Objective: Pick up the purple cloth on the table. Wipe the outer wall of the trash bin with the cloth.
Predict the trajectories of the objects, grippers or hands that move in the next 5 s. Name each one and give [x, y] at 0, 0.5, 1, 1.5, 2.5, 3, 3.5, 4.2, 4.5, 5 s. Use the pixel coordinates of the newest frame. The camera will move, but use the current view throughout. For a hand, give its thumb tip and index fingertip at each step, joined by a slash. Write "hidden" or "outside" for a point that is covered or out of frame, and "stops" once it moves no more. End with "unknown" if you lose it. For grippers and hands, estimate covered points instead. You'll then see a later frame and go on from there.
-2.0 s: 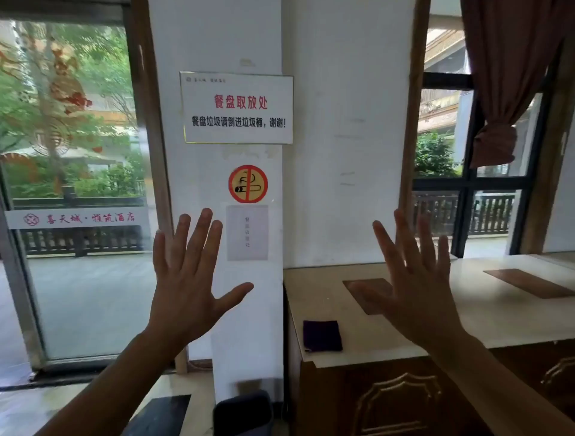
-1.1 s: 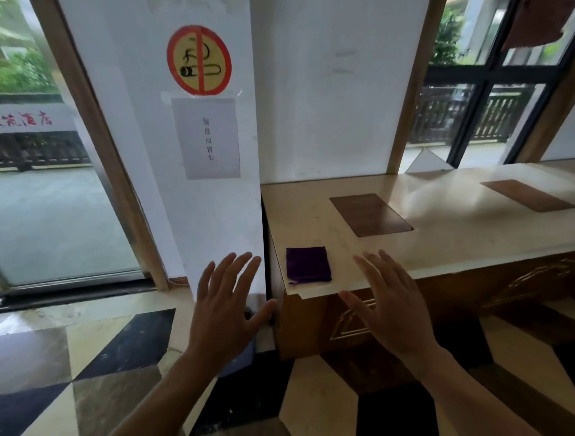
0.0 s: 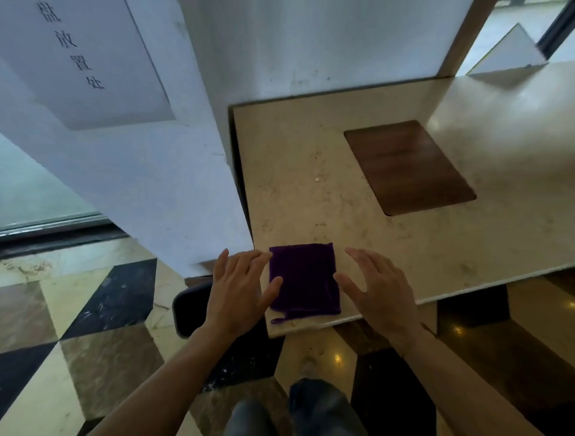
purple cloth: [305, 280] [305, 280] [305, 280] [291, 215] [55, 258] [100, 306] [213, 334] [227, 348] [221, 353] [209, 346]
gray plastic trash bin: [192, 310] [192, 310] [192, 310] [192, 310] [192, 310] [192, 310] [192, 310] [204, 319] [201, 333] [215, 354]
left hand: [277, 278]/[268, 257] [284, 260]/[276, 242] [289, 257]/[283, 250] [262, 210]/[266, 203] [49, 233]/[54, 222] [96, 279]/[100, 272] [209, 329]/[213, 324] [202, 337]/[202, 326] [197, 334]/[195, 334] [192, 346]/[200, 348]
right hand: [337, 275]/[348, 252] [319, 259]/[331, 237] [321, 256]/[324, 247] [318, 207]/[315, 198] [117, 234]/[122, 221] [152, 289]/[162, 280] [210, 337]/[226, 323] [222, 345]/[235, 340] [214, 350]/[227, 343] [190, 348]/[205, 330]

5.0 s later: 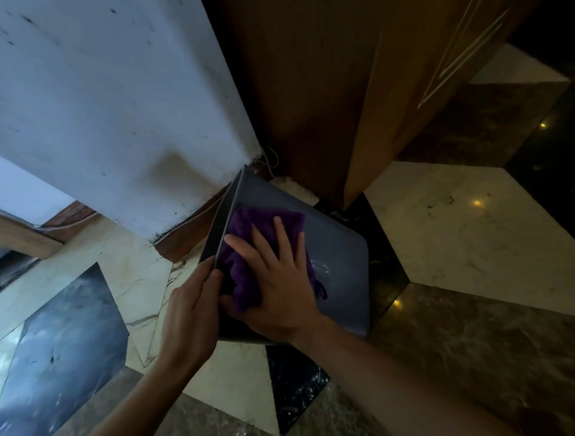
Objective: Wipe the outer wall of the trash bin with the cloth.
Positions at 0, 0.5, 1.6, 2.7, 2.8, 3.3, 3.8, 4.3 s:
purple cloth: [262, 250] [326, 252] [342, 246] [355, 257] [355, 259] [251, 215] [342, 214] [258, 223]
gray plastic trash bin: [292, 261] [273, 261] [266, 266] [268, 244] [267, 243] [294, 240] [260, 241] [286, 245]
left hand: [218, 270]/[241, 260] [198, 267]/[220, 257] [197, 253]/[218, 255] [204, 213]/[223, 225] [206, 200]/[223, 219] [227, 232]/[246, 239] [183, 213]/[206, 227] [214, 240]/[239, 240]
right hand: [220, 293]/[231, 232] [302, 270]/[313, 241] [322, 255]/[327, 234] [338, 264]/[344, 237] [337, 267]/[342, 239] [225, 242]/[223, 193] [333, 220]/[331, 198] [229, 239]/[225, 191]

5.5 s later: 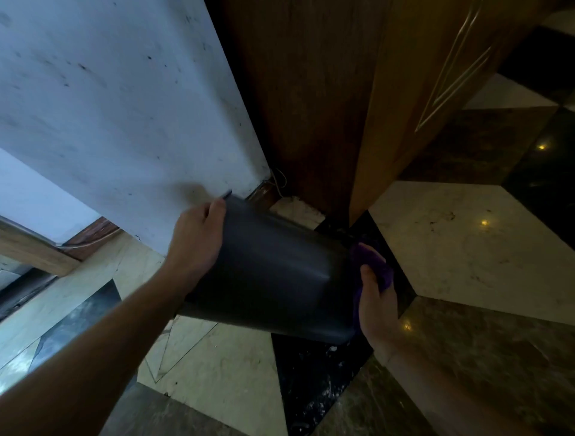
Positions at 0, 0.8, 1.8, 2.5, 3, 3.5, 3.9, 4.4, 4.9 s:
purple cloth: [370, 271] [363, 312] [301, 245] [278, 254] [357, 255] [368, 262] [378, 265] [335, 235] [312, 233]
gray plastic trash bin: [270, 274] [281, 278] [279, 275] [294, 270] [285, 278] [282, 275] [280, 251] [277, 261] [288, 254]
left hand: [219, 203]/[231, 224] [225, 251]/[238, 257] [218, 260]/[237, 262] [235, 256]/[252, 265] [221, 261]/[239, 267] [246, 179]/[247, 197] [230, 199]/[245, 208] [223, 228]/[240, 269] [223, 235]/[227, 283]
right hand: [362, 265]/[359, 251] [352, 308]/[356, 285] [295, 258]/[297, 230] [254, 272]/[256, 234] [347, 258]/[354, 235] [357, 266]/[368, 246] [373, 258]/[372, 254] [308, 249]/[312, 211] [296, 249]/[299, 213]

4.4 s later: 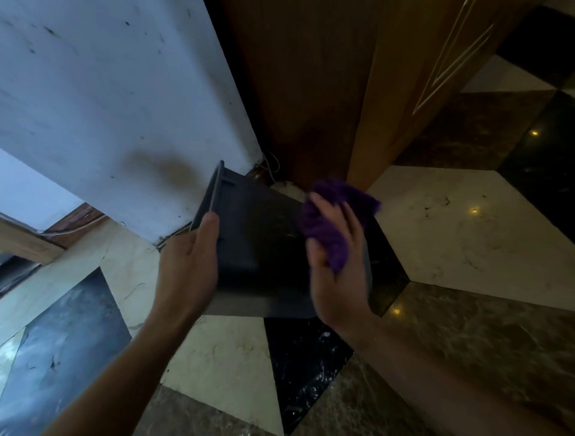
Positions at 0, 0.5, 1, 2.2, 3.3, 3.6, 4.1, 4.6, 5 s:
purple cloth: [332, 219] [307, 218] hidden [349, 266] [351, 322] [367, 206] [341, 193] [332, 195] [328, 128]
gray plastic trash bin: [270, 247] [279, 243] [279, 247] [237, 292] [264, 260] [279, 265] [243, 220] [238, 222] [240, 215]
left hand: [211, 212]/[231, 255] [211, 220]/[216, 270] [227, 222]/[233, 278] [168, 203]/[179, 234] [224, 235]/[222, 229] [250, 248]/[254, 228] [231, 245]/[237, 230] [230, 255]/[234, 234] [209, 195]/[205, 179]
right hand: [302, 234]/[307, 194] [290, 235]/[293, 197] unknown

